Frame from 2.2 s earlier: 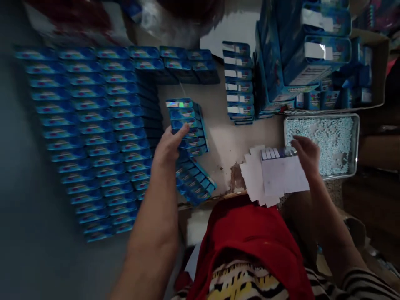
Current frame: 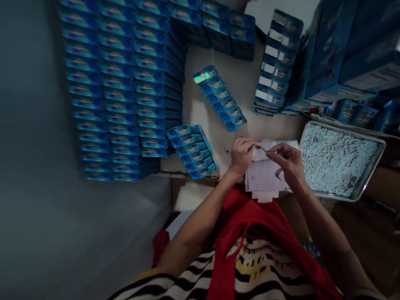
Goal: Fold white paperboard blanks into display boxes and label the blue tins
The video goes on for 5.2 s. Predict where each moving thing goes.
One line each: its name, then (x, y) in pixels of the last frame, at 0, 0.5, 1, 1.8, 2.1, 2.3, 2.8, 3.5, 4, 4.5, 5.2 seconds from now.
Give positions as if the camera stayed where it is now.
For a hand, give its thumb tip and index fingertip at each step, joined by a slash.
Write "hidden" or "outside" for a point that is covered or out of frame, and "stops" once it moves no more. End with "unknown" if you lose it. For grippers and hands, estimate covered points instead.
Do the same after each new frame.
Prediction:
white sheet of holographic labels: (267, 169) (267, 167) (267, 167) (267, 167) (267, 167) (267, 167) (267, 167) (267, 167) (267, 167) (265, 168) (259, 171)
holographic label strip: (262, 150) (228, 133) (202, 93) (210, 88) stops
holographic label strip: (279, 172) (248, 150) hidden hidden hidden (215, 98) (208, 101) (212, 98) (217, 97) stops
left hand: (256, 143)/(258, 146) (223, 136)/(227, 138) (198, 98)/(196, 101) (206, 95)/(202, 96) (200, 92)/(195, 92) (195, 90)/(208, 103) (203, 104)/(202, 111) (208, 100)/(206, 107) (207, 115)/(208, 124) (266, 148)/(269, 136) (263, 141)/(264, 142)
right hand: (265, 153)/(268, 155) (229, 130)/(235, 133) (208, 80)/(215, 87) (213, 82)/(218, 85) (211, 68)/(220, 75) (198, 48)/(217, 70) (208, 88)/(223, 83) (215, 87)/(222, 82) (222, 92)/(228, 86) (282, 150)/(282, 148) (272, 152)/(267, 140)

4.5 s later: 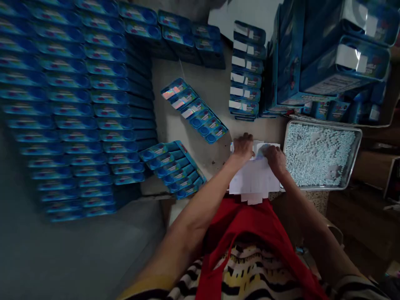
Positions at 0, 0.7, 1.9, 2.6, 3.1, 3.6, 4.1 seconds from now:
white sheet of holographic labels: (255, 171) (250, 175) (249, 171) (246, 169) stops
holographic label strip: hidden hidden hidden (239, 151) (197, 127) (195, 120) (204, 115)
left hand: (252, 152)/(253, 140) (248, 145)/(249, 146) (246, 146)/(248, 148) (235, 152)/(234, 153) (188, 133)/(189, 139) (185, 123)/(187, 131) (196, 125)/(197, 131)
right hand: (268, 151)/(268, 149) (259, 155)/(252, 143) (263, 161)/(259, 149) (241, 159)/(245, 145) (194, 115)/(200, 107) (191, 111)/(185, 98) (203, 103)/(202, 100)

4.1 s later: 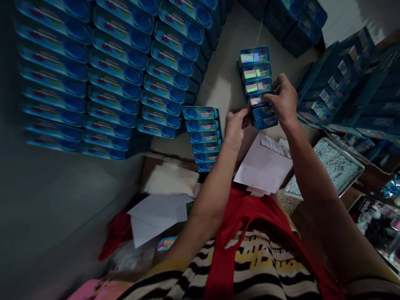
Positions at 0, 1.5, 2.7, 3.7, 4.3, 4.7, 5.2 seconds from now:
white sheet of holographic labels: (265, 163) (259, 172) (262, 166) (268, 157) stops
holographic label strip: hidden hidden hidden (297, 162) (291, 155) stops
left hand: (249, 107)/(245, 112) (278, 151)/(277, 150) (274, 142)/(273, 143) (300, 162)/(293, 161) (291, 155)/(290, 156) (290, 156)/(290, 156) (286, 157)/(288, 157)
right hand: (268, 90)/(269, 87) (290, 152)/(285, 150) (292, 159)/(291, 162) (300, 164)/(298, 167) (296, 156)/(291, 155) stops

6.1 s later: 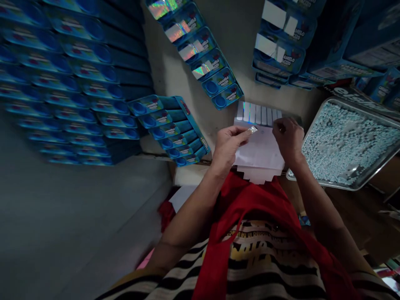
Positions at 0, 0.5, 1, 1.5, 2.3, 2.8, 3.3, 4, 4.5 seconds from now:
white sheet of holographic labels: (259, 140) (259, 140) (259, 140) (259, 140) (259, 140) (259, 140) (259, 140) (262, 148) (261, 150)
holographic label strip: (252, 129) (252, 131) (238, 131) (229, 127) (208, 86) (212, 86) (215, 84) stops
left hand: (254, 131)/(248, 133) (251, 134)/(249, 134) (241, 135)/(237, 131) (234, 145)/(231, 129) (197, 83)/(205, 99) (202, 83)/(207, 97) (212, 96)/(212, 103) (266, 127)/(267, 115) (274, 124)/(273, 124)
right hand: (274, 127)/(271, 127) (257, 131)/(255, 132) (245, 129)/(246, 133) (241, 127)/(242, 132) (218, 74)/(223, 81) (221, 74)/(227, 78) (223, 69)/(223, 59) (279, 142)/(277, 137) (287, 131)/(283, 122)

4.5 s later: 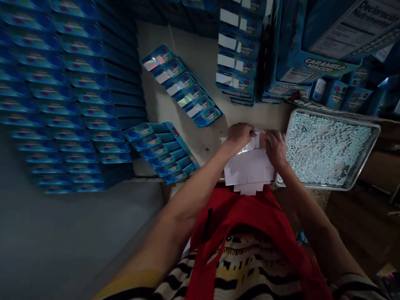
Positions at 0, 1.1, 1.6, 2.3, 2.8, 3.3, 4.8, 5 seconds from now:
white sheet of holographic labels: (248, 161) (244, 169) (246, 164) stops
left hand: (255, 135)/(255, 135) (247, 142)/(245, 145) (228, 128)/(238, 135) (188, 126)/(192, 127) (192, 120)/(193, 123) (196, 120)/(194, 122) (137, 145)/(145, 148) (141, 143)/(146, 145)
right hand: (266, 139)/(263, 133) (259, 155)/(253, 149) (244, 148)/(251, 147) (203, 116)/(210, 121) (204, 113)/(210, 116) (202, 108)/(218, 114) (138, 140)/(165, 123) (150, 137)/(159, 123)

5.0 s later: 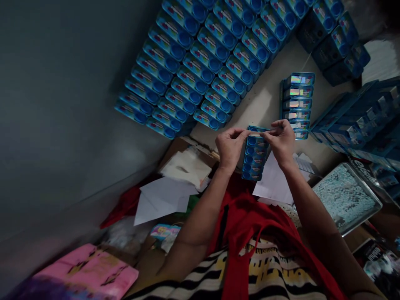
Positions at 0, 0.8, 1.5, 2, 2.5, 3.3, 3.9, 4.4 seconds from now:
white sheet of holographic labels: (276, 179) (276, 179) (276, 179) (275, 178) (281, 178) (285, 182) stops
holographic label strip: hidden hidden hidden hidden (313, 189) (276, 187) (253, 143) (256, 143)
holographic label strip: hidden hidden hidden hidden hidden (278, 209) (254, 159) hidden
left hand: (249, 130)/(248, 132) (250, 128)/(245, 128) (300, 169)/(302, 162) (300, 162)/(298, 163) (307, 164)/(307, 162) (274, 185)/(265, 180) (246, 139)/(244, 142) (251, 139)/(242, 137)
right hand: (261, 132)/(272, 126) (260, 130)/(271, 129) (297, 178)/(300, 172) (303, 175)/(303, 164) (314, 191)/(311, 192) (282, 193)/(283, 193) (261, 143)/(261, 146) unknown

